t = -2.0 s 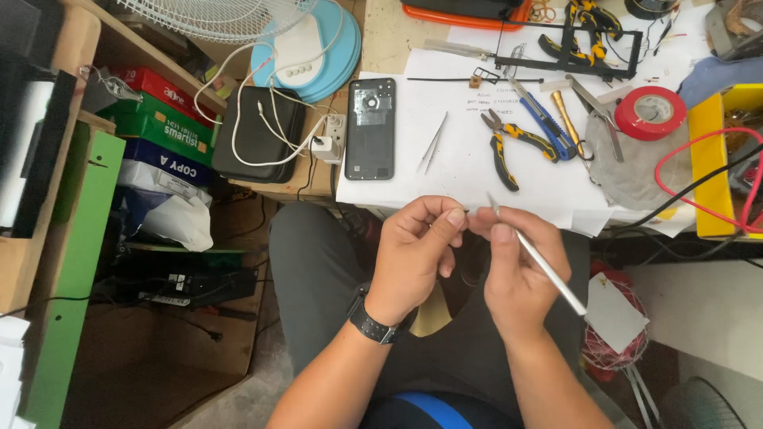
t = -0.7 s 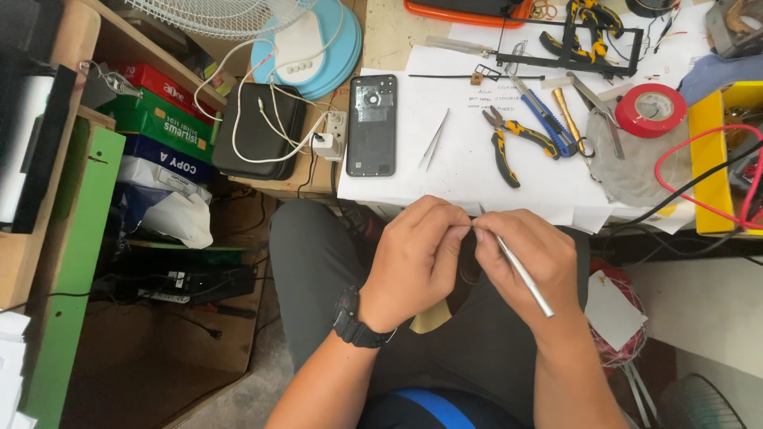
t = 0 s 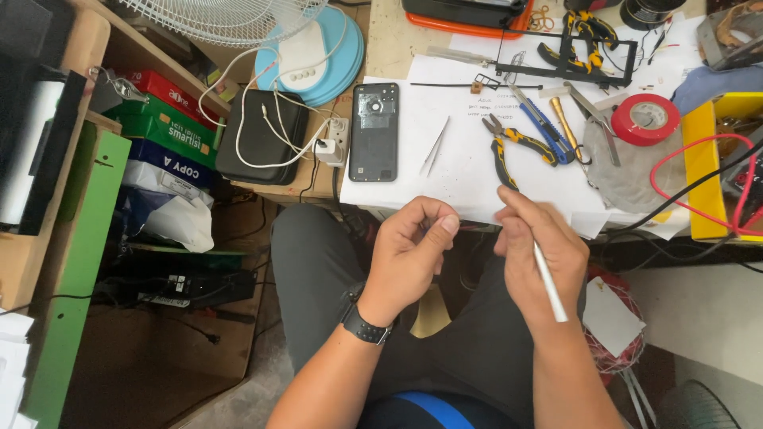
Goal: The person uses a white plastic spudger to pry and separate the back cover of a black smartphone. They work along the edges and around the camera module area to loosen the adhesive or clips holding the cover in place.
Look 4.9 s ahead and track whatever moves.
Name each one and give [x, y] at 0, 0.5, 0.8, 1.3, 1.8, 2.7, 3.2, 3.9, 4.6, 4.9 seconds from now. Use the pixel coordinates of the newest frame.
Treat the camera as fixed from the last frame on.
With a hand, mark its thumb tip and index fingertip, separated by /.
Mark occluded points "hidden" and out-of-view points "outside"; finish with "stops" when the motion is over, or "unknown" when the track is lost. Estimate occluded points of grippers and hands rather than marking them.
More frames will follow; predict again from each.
silver craft knife: [542, 265] [521, 267] [513, 264] [520, 261] [507, 266] [523, 272] [525, 274] [568, 285] [540, 284] [538, 285]
tiny black phone part: [471, 224] [470, 224] [471, 225] [479, 223] [473, 219] [472, 227] [484, 232] [494, 245] [472, 228] [465, 229]
left hand: [449, 217]/[455, 225] [456, 218]/[458, 227] [463, 221]/[465, 228] [469, 225]/[476, 223] [469, 226]/[472, 221] [452, 223]/[463, 237] [474, 238]/[479, 245] [483, 242]/[487, 239] [459, 231]/[467, 231] [461, 235]/[466, 243]
right hand: [519, 215]/[500, 196] [485, 225]/[478, 220] [485, 226]/[476, 224] [497, 221]/[490, 219] [487, 225]/[480, 223] [486, 231]/[481, 220] [500, 239]/[491, 243] [551, 237]/[519, 228] [505, 251]/[505, 241] [499, 256]/[501, 248]

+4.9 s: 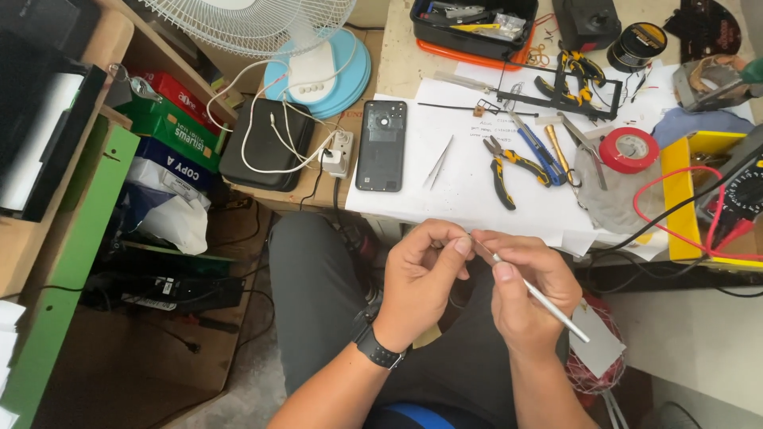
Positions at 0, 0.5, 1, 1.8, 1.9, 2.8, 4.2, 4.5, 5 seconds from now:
silver craft knife: [535, 292] [530, 296] [521, 297] [510, 299] [514, 298] [524, 289] [519, 286] [523, 283] [526, 290]
left hand: [465, 242]/[470, 249] [464, 241]/[467, 251] [462, 241]/[464, 253] [460, 243]/[464, 253] [459, 242]/[462, 252] [456, 231]/[461, 239] [450, 236]/[452, 245] stops
right hand: [500, 264]/[502, 256] [494, 263]/[495, 257] [485, 266]/[489, 257] [477, 267]/[485, 258] [482, 268]/[488, 257] [486, 256]/[485, 247] [475, 256]/[476, 248] [485, 253]/[480, 249] [488, 259]/[489, 250]

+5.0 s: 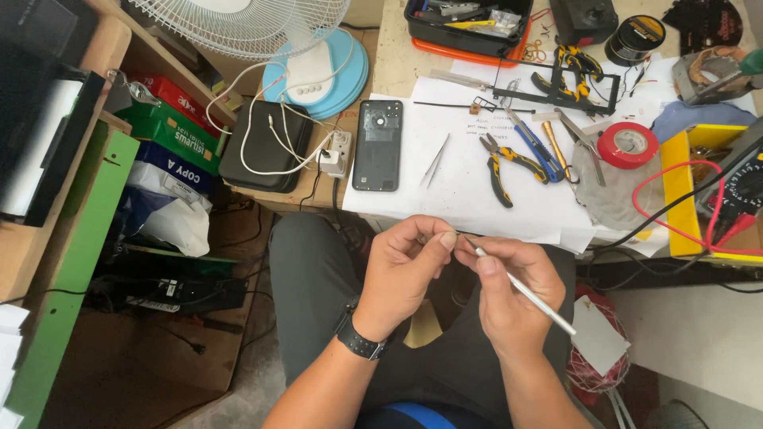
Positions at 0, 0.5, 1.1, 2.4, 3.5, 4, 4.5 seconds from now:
silver craft knife: [522, 288] [517, 291] [517, 292] [516, 277] [488, 311] [467, 330] [454, 323]
tiny black phone part: [458, 232] [460, 232] [461, 231] [465, 238] [458, 256] [441, 263] [434, 261]
left hand: [451, 235]/[453, 245] [453, 235]/[457, 243] [454, 233]/[459, 244] [457, 241]/[461, 249] [451, 252]/[457, 260] [435, 261]/[440, 268] [427, 261]/[427, 273]
right hand: [483, 258]/[485, 248] [485, 262]/[489, 253] [483, 261]/[488, 254] [485, 245]/[477, 236] [477, 256]/[465, 256] [456, 270]/[445, 264] [442, 268]/[432, 266]

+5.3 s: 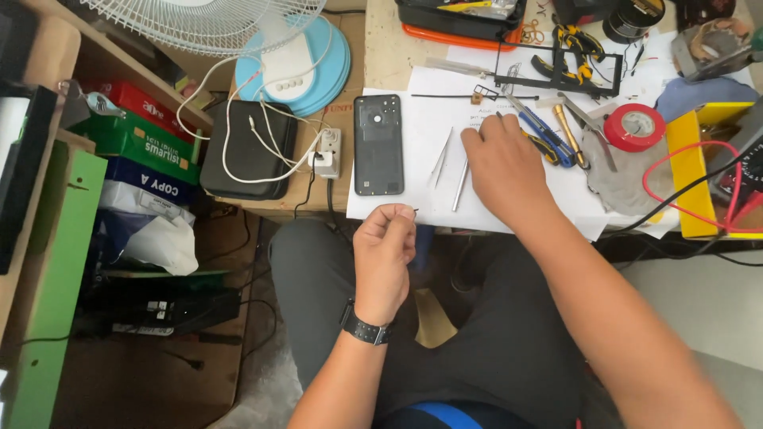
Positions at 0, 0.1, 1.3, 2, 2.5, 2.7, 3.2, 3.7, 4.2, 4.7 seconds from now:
black smartphone: [378, 144] [378, 144] [378, 144] [378, 143] [374, 147] [413, 182] [463, 191] [476, 185] [469, 171] [463, 167]
tiny black phone part: [416, 211] [414, 207] [445, 210] [449, 203] [456, 211] [464, 225] [488, 215] [483, 199] hidden hidden
left hand: [408, 212]/[414, 216] [407, 209]/[413, 213] [399, 208]/[407, 225] [352, 171]/[349, 171] [319, 153]/[325, 149] [348, 170]/[358, 162] [409, 188]/[413, 184] [451, 200]/[453, 183] [444, 188]/[459, 180] [440, 185]/[452, 179]
right hand: [482, 150]/[473, 144] [483, 146]/[472, 140] [458, 203]/[449, 209] [463, 199]/[451, 206] [471, 204]/[461, 204] [480, 213]/[474, 216] [509, 212]/[501, 212] [498, 192]/[491, 190] [506, 176]/[479, 188] [499, 177]/[475, 186]

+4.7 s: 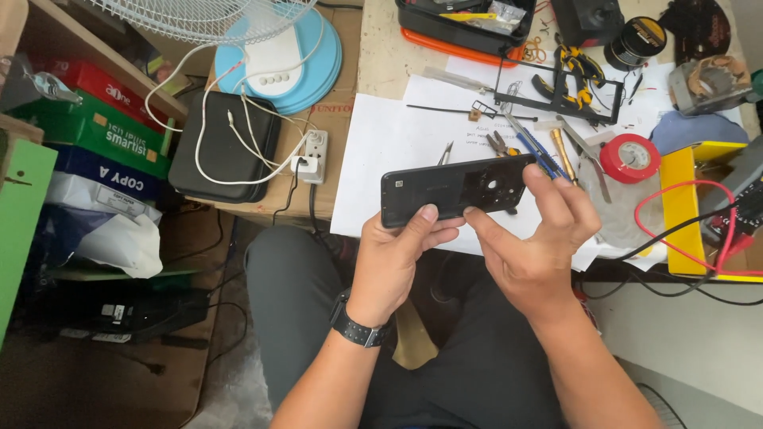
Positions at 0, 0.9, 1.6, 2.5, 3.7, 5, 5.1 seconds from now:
black smartphone: [458, 191] [460, 194] [439, 182] [350, 165] [371, 165] [388, 173] [388, 173]
metal tweezers: [442, 158] [442, 158] hidden [430, 185] [468, 189] [435, 193] [435, 193]
left hand: [433, 209]/[445, 202] [436, 211]/[446, 209] [420, 199]/[429, 188] [347, 190]/[354, 174] [364, 189]/[373, 177] [376, 193]/[377, 182] [377, 193]/[378, 181]
right hand: [495, 205]/[470, 212] [490, 202]/[474, 216] [478, 212]/[473, 210] [436, 188]/[425, 184] [521, 199]/[461, 165] [428, 197]/[430, 190] [427, 198]/[429, 190]

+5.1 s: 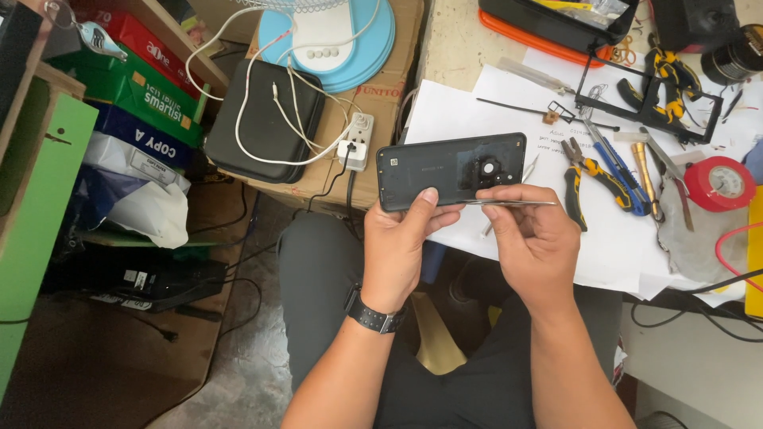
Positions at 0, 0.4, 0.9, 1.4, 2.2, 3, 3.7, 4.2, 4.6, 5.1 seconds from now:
black smartphone: [451, 172] [451, 172] [453, 175] [455, 176] [455, 176] [461, 182] stops
metal tweezers: [510, 203] [511, 202] [510, 203] [510, 204] [511, 204] [512, 218] [507, 224] [505, 224] [510, 219] [509, 213]
right hand: [494, 204]/[497, 197] [495, 204]/[498, 196] [498, 204]/[502, 196] [499, 204]/[499, 197] [499, 205]/[501, 199] [497, 215]/[497, 211] [494, 218]/[487, 216] [493, 217]/[485, 217] [498, 212]/[496, 209] [497, 211]/[495, 206]

